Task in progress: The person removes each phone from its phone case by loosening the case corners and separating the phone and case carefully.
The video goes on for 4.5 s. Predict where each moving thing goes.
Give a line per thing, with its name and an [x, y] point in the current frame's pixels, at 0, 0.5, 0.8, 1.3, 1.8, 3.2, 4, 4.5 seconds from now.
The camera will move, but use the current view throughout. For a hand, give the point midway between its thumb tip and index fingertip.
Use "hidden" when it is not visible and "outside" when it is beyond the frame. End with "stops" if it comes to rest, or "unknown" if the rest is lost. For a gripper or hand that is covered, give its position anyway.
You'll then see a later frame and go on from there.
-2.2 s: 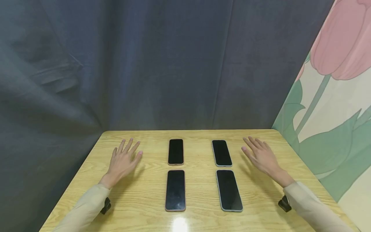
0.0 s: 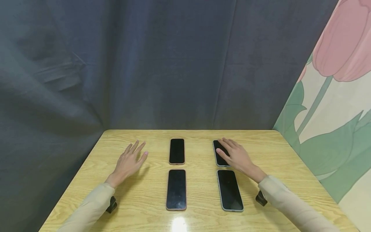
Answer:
left hand: [150, 149] [151, 149] [152, 150] [155, 151] [158, 151] [165, 151] [174, 154] [175, 153]
right hand: [223, 146] [219, 145] [215, 145] [210, 147] [204, 148] [190, 156] [187, 160] [187, 162]

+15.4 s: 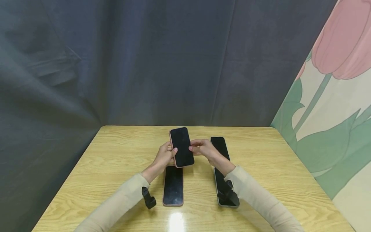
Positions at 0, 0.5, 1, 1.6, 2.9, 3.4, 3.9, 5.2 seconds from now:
black smartphone: [182, 147] [182, 148] [182, 148] [186, 147] [193, 148] [193, 148] [193, 150] [194, 151]
pink phone case: [181, 148] [181, 148] [172, 149] [172, 151] [174, 153] stops
left hand: [181, 146] [181, 146] [177, 146] [174, 149] stops
right hand: [193, 146] [193, 147] [194, 147] [197, 146] [204, 145] [204, 146] [203, 147] [207, 148]

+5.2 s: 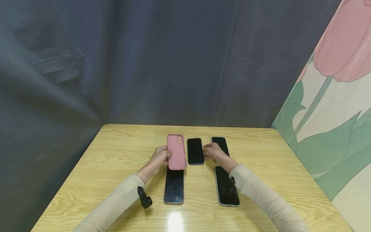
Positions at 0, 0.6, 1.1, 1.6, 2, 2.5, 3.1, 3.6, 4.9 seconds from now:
left hand: [176, 149] [175, 148] [173, 147] [171, 144] [172, 144] [173, 147] [170, 146] [170, 145] [165, 152]
right hand: [208, 147] [209, 148] [209, 154] [206, 162] [204, 166] [202, 167] [201, 168] [201, 169] [199, 171]

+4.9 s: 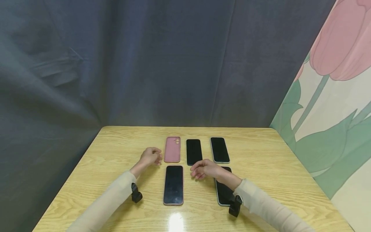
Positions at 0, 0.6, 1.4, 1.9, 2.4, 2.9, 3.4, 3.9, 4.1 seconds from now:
smartphone in a pink case: [173, 185] [173, 185] [173, 185] [174, 185] [175, 184] [175, 184] [174, 183] [178, 175] [181, 172]
left hand: [164, 153] [165, 160] [168, 169] [169, 169] [171, 168] [174, 168] [174, 170] [175, 163] [177, 161]
right hand: [198, 171] [195, 171] [191, 173] [190, 174] [190, 174] [189, 173] [189, 173] [191, 164] [190, 162]

